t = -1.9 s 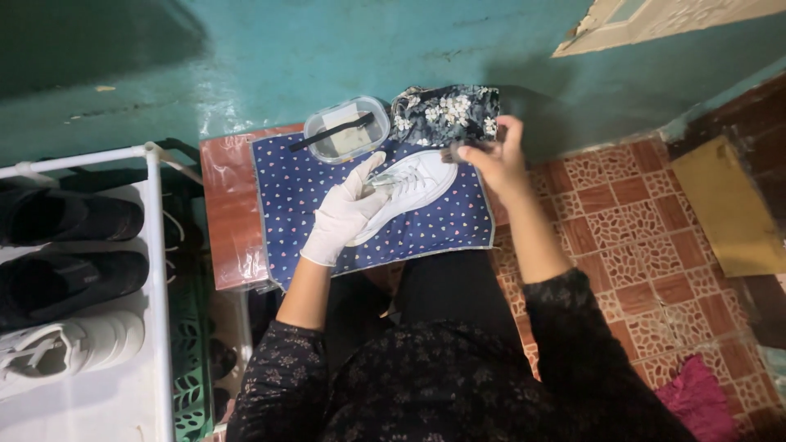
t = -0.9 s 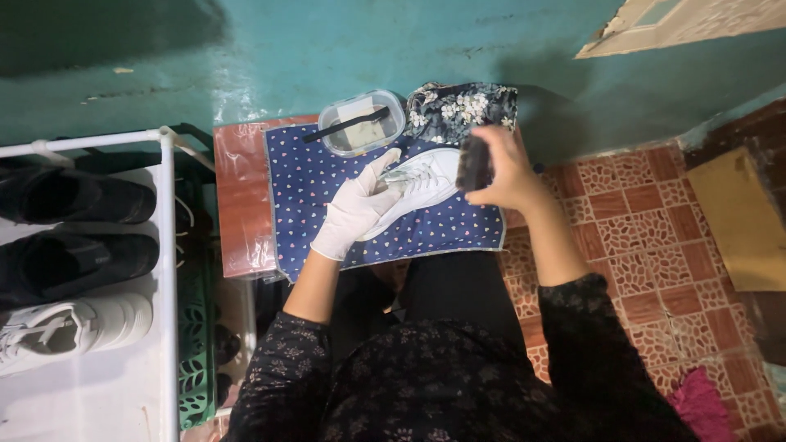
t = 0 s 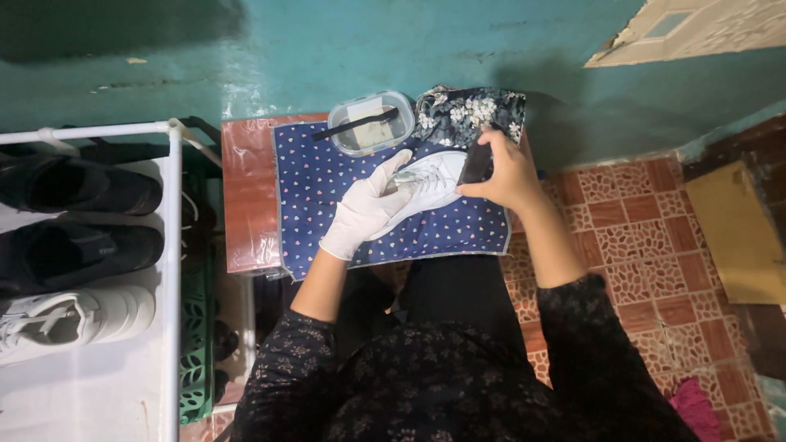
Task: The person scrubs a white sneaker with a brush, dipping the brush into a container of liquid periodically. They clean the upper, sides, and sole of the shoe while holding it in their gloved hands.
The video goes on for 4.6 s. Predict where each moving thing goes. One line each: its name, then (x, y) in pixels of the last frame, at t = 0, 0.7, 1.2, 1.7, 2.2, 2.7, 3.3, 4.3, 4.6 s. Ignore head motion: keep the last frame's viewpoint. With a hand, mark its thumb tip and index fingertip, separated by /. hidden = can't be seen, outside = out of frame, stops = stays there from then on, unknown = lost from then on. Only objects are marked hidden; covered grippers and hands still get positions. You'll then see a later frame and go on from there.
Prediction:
black scrubbing brush: (476, 165) (484, 147) (475, 138) (487, 148) (488, 163) (483, 170) (491, 158) (477, 146) (489, 148)
right hand: (464, 188)/(485, 145) (460, 170)/(503, 116) (450, 155)/(495, 106) (466, 168)/(508, 119) (463, 186)/(504, 138) (462, 193)/(496, 144) (464, 177)/(511, 129) (455, 170)/(491, 118) (469, 170)/(507, 122)

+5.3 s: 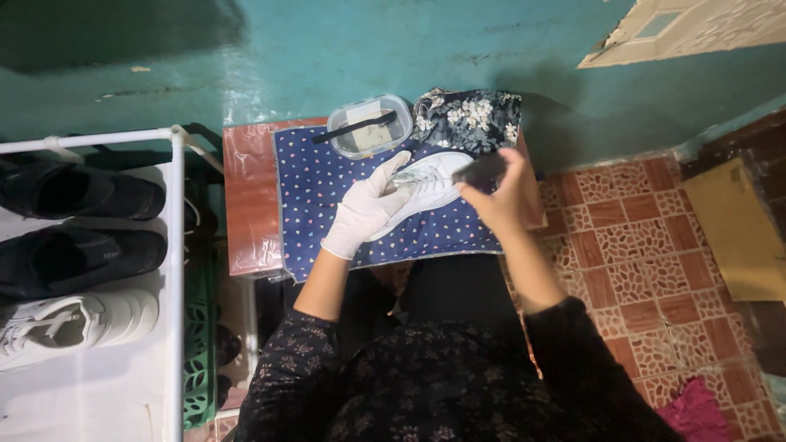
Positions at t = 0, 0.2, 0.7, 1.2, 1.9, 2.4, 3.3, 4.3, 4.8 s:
black scrubbing brush: (480, 171) (487, 173) (481, 181) (478, 188) (477, 181) (444, 205) (461, 202) (442, 209) (459, 199)
left hand: (409, 193)/(405, 154) (407, 194)/(404, 154) (406, 193)/(404, 154) (405, 195)/(403, 154) (408, 196)/(404, 156) (404, 192)/(405, 153) (421, 208)/(418, 161) (417, 217)/(423, 162) (417, 215)/(421, 162)
right hand: (458, 187)/(499, 151) (466, 187)/(512, 150) (462, 200)/(499, 169) (456, 211)/(492, 184) (457, 209)/(499, 177) (432, 230)/(462, 191) (438, 225)/(490, 183) (422, 235)/(461, 189) (438, 219)/(482, 181)

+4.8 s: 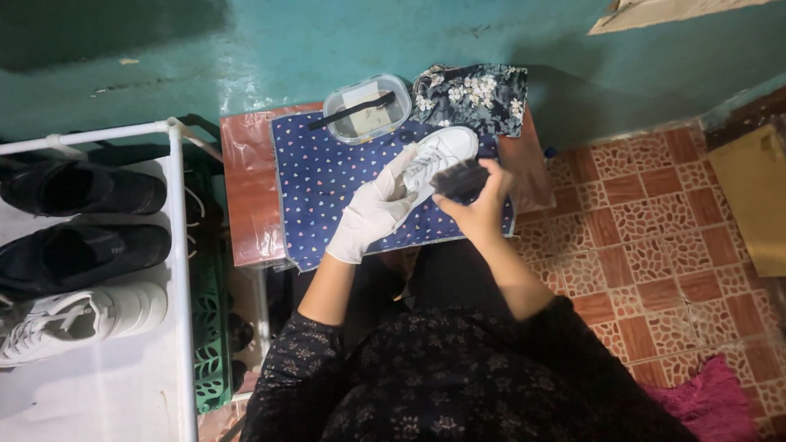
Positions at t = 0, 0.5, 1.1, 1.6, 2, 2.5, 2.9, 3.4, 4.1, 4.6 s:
black scrubbing brush: (459, 180) (440, 194) (445, 194) (429, 207) (439, 193) (470, 167) (451, 166) (456, 146) (453, 141) (445, 142)
right hand: (438, 202)/(483, 160) (420, 219)/(459, 173) (427, 218)/(463, 178) (418, 237)/(446, 198) (426, 221)/(459, 184) (451, 190)/(505, 148) (434, 189)/(489, 137) (437, 160)/(479, 116) (430, 157)/(464, 114) (422, 163)/(456, 112)

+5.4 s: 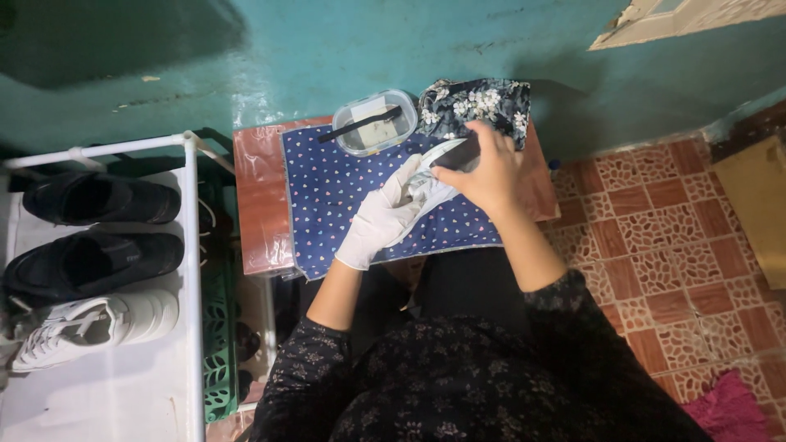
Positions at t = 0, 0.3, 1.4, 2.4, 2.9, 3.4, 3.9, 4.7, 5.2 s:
black scrubbing brush: (457, 155) (452, 169) (440, 143) (430, 133) (445, 137) (481, 176) (453, 195) (444, 202) (421, 226)
left hand: (419, 209)/(418, 163) (421, 207)/(418, 156) (418, 201)/(411, 151) (421, 206)/(407, 148) (418, 206)/(406, 144) (410, 211)/(407, 146) (421, 208)/(412, 145) (417, 217)/(412, 151) (419, 176)/(406, 140)
right hand: (434, 178)/(464, 128) (433, 191)/(461, 140) (423, 164)/(449, 112) (415, 151)/(438, 105) (427, 157)/(454, 112) (461, 186)/(517, 150) (430, 218)/(477, 171) (428, 229)/(470, 187) (407, 258)/(430, 218)

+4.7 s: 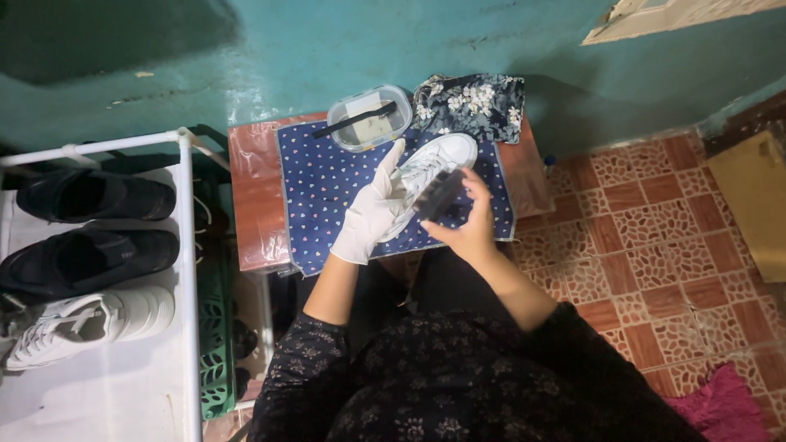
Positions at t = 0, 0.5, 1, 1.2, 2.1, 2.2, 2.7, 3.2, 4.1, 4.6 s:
black scrubbing brush: (438, 195) (416, 219) (434, 193) (431, 195) (430, 197) (443, 184) (431, 204) (447, 187) (481, 128) (462, 133)
left hand: (411, 211)/(406, 145) (412, 169)/(399, 133) (398, 166)/(396, 138) (388, 161)/(391, 137) (402, 166)/(397, 137) (405, 165)/(400, 133) (404, 165)/(396, 135) (420, 168)/(406, 133) (412, 170)/(399, 137) (414, 169)/(400, 135)
right hand: (422, 222)/(464, 180) (402, 252)/(424, 212) (416, 221)/(450, 179) (412, 229)/(446, 184) (416, 230)/(451, 177) (428, 213)/(467, 167) (414, 231)/(451, 185) (430, 213)/(472, 173) (468, 123)/(515, 103) (445, 152)/(482, 98)

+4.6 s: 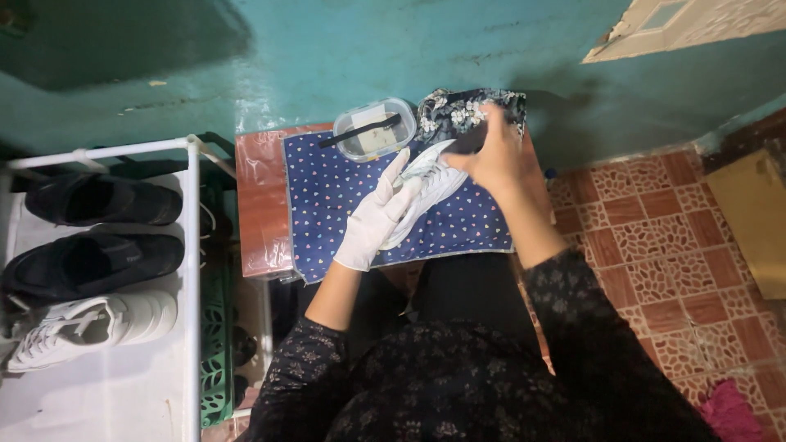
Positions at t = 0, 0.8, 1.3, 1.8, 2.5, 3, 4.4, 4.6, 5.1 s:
black scrubbing brush: (465, 144) (439, 140) (442, 179) (450, 189) (452, 195) (445, 203) (441, 202) (423, 222) (424, 218)
left hand: (419, 177)/(405, 144) (426, 181)/(413, 146) (427, 175)/(414, 141) (424, 179)/(411, 146) (420, 162)/(408, 140) (411, 188)/(410, 157) (381, 182)/(400, 157) stops
right hand: (448, 161)/(485, 110) (422, 160)/(451, 110) (429, 200)/(471, 145) (434, 207)/(478, 165) (435, 220)/(482, 175) (425, 232)/(469, 185) (426, 228)/(466, 186) (407, 256)/(438, 212) (401, 248)/(435, 206)

